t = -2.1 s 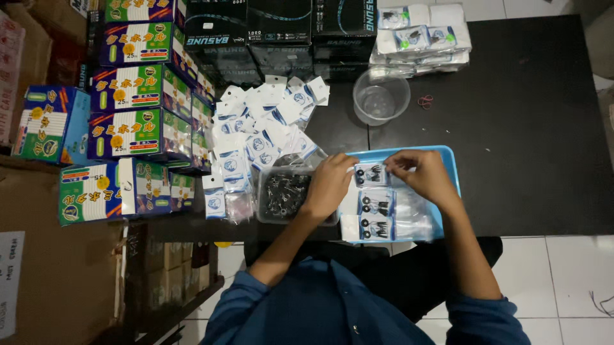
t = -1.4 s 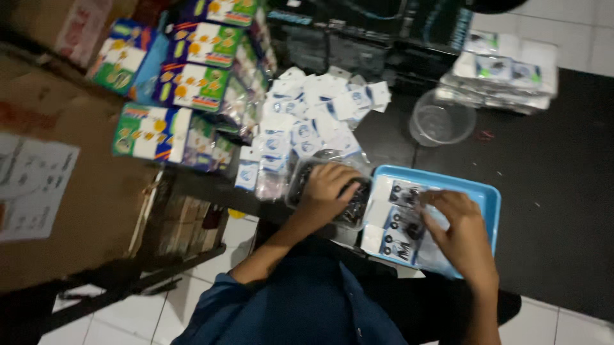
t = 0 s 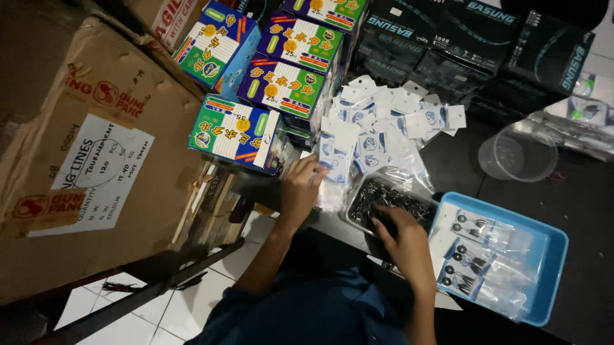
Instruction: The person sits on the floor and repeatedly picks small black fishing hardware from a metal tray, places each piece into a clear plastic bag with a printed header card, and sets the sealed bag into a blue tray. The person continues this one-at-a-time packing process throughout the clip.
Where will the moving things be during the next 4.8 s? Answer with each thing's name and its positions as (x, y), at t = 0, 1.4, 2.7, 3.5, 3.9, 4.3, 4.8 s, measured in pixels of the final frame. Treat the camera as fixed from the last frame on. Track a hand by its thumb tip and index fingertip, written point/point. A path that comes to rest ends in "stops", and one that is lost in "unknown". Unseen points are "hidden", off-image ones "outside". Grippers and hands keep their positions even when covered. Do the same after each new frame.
clear bag with blue-white header card: (329, 153) (381, 175) (410, 160) (414, 171) (403, 153) (402, 166) (404, 168)
left hand: (325, 172)/(324, 171) (388, 172)/(397, 161) (411, 163)/(420, 157) (423, 205)/(437, 184) (414, 174)/(421, 153) (403, 191)/(422, 167) (403, 195)/(420, 173)
right hand: (374, 222)/(377, 209) (397, 220)/(413, 206) (395, 208)/(441, 189) (400, 220)/(468, 206) (414, 207)/(420, 196) (398, 205)/(403, 197) (394, 208)/(397, 201)

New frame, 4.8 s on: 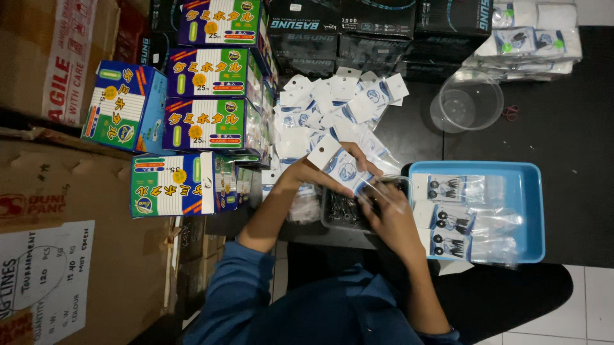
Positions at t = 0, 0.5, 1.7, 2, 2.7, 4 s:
clear bag with blue-white header card: (348, 172) (349, 168) (357, 175) (365, 177) (371, 183) (373, 188)
small bunch of black fishing hardware: hidden hidden (382, 190) (370, 182) (375, 189) (374, 189)
left hand: (357, 199)/(365, 171) (356, 193)/(367, 168) (363, 201)/(374, 175) (375, 207)/(388, 174) (379, 213)/(392, 181) (376, 217)/(391, 187)
right hand: (361, 204)/(362, 196) (365, 210)/(370, 207) (387, 199)/(410, 202) (386, 198)/(403, 200) (389, 205)/(403, 195) (388, 199)/(404, 177)

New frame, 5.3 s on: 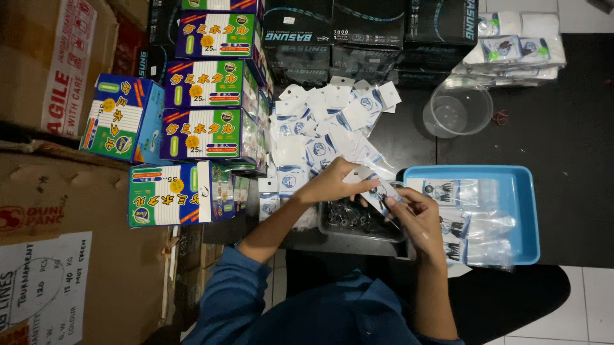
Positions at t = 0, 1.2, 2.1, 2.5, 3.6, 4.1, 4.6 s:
clear bag with blue-white header card: (380, 195) (379, 195) (361, 183) (371, 190) (361, 181) (356, 178) (355, 176)
small bunch of black fishing hardware: (379, 195) (378, 195) (362, 188) (371, 196) (358, 183) (352, 178) (351, 177)
left hand: (374, 183)/(363, 194) (373, 187)/(366, 195) (360, 199)/(369, 163) (366, 209)/(376, 177) (360, 203)/(369, 170) (357, 197)/(364, 170) (358, 196)/(365, 166)
right hand: (384, 201)/(384, 194) (377, 204)/(384, 196) (392, 204)/(395, 195) (386, 205)/(390, 195) (392, 202)/(392, 189) (335, 201)/(354, 192) (344, 208)/(350, 200)

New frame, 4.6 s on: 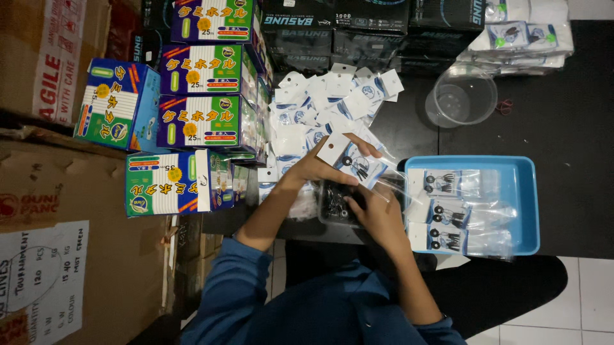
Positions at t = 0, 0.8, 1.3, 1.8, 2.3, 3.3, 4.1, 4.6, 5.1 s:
clear bag with blue-white header card: (360, 166) (357, 165) (356, 163) (362, 168) (360, 162) (363, 166) (381, 174) stops
small bunch of black fishing hardware: (356, 167) (354, 166) (351, 164) (358, 167) (356, 163) (360, 166) (378, 177) stops
small bunch of black fishing hardware: hidden (381, 195) (393, 190) (393, 188) (412, 192) (393, 185) (388, 171) stops
left hand: (362, 186)/(370, 155) (362, 186)/(368, 155) (360, 184)/(366, 152) (367, 188)/(375, 157) (363, 183)/(369, 151) (367, 187)/(373, 155) (377, 170)/(386, 155) (382, 167)/(387, 154) (384, 172)/(390, 158)
right hand: (347, 199)/(353, 190) (370, 199)/(364, 195) (408, 199)/(400, 201) (402, 193)/(396, 197) (423, 202)/(413, 203) (414, 195)/(408, 196) (397, 188)/(404, 188) (398, 187)/(418, 182) (397, 188)/(403, 174)

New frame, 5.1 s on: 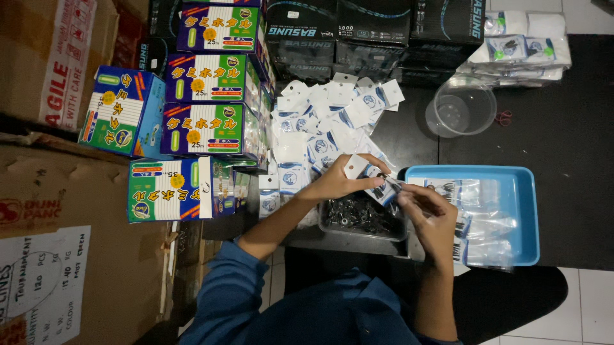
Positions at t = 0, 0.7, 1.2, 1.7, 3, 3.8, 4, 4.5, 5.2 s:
clear bag with blue-white header card: (380, 186) (380, 188) (382, 189) (396, 181) (450, 196) (443, 195) stops
clear bag with blue-white header card: hidden hidden hidden (292, 182) (292, 182) (292, 182) (292, 182) (295, 186) (337, 191)
small bunch of black fishing hardware: (377, 192) (377, 193) (379, 193) (395, 185) (448, 200) (441, 200) stops
small bunch of black fishing hardware: (386, 183) (386, 186) (387, 186) (397, 176) (450, 189) (442, 190) stops
left hand: (384, 183)/(390, 169) (383, 183)/(390, 174) (387, 181)/(396, 173) (400, 176)/(393, 162) (430, 196)/(438, 184) (307, 200)/(303, 187) (298, 193)/(274, 175) (286, 193)/(277, 192) (341, 200)/(332, 192)
right hand: (396, 198)/(403, 184) (393, 195)/(400, 187) (391, 195)/(398, 190) (470, 206)/(446, 177) (468, 199)/(466, 190) (430, 251)/(426, 245) (391, 249)/(385, 243) (374, 240)/(368, 233) (359, 221)/(359, 202)

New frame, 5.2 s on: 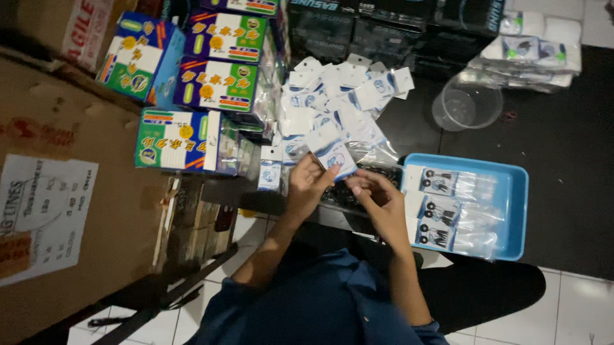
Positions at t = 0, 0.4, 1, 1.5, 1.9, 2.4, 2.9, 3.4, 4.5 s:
clear bag with blue-white header card: (336, 161) (353, 173) (290, 150) (293, 143) (291, 143) (306, 151) (306, 151) hidden hidden
clear bag with blue-white header card: hidden hidden hidden hidden hidden (295, 167) (342, 154) (339, 180) (337, 166)
left hand: (338, 167)/(331, 159) (346, 173)/(341, 175) (259, 177)/(249, 167) (299, 154)/(278, 130) (291, 149)/(283, 142) (285, 149)/(288, 145) (344, 156)/(353, 151) (350, 201)/(367, 158) (338, 164)/(349, 160)
right hand: (353, 189)/(355, 173) (361, 187)/(364, 185) (343, 186)/(341, 181) (357, 184)/(355, 179) (366, 184)/(364, 179) (371, 186)/(371, 181) (356, 189)/(357, 179) (363, 201)/(363, 200) (380, 200)/(368, 186)

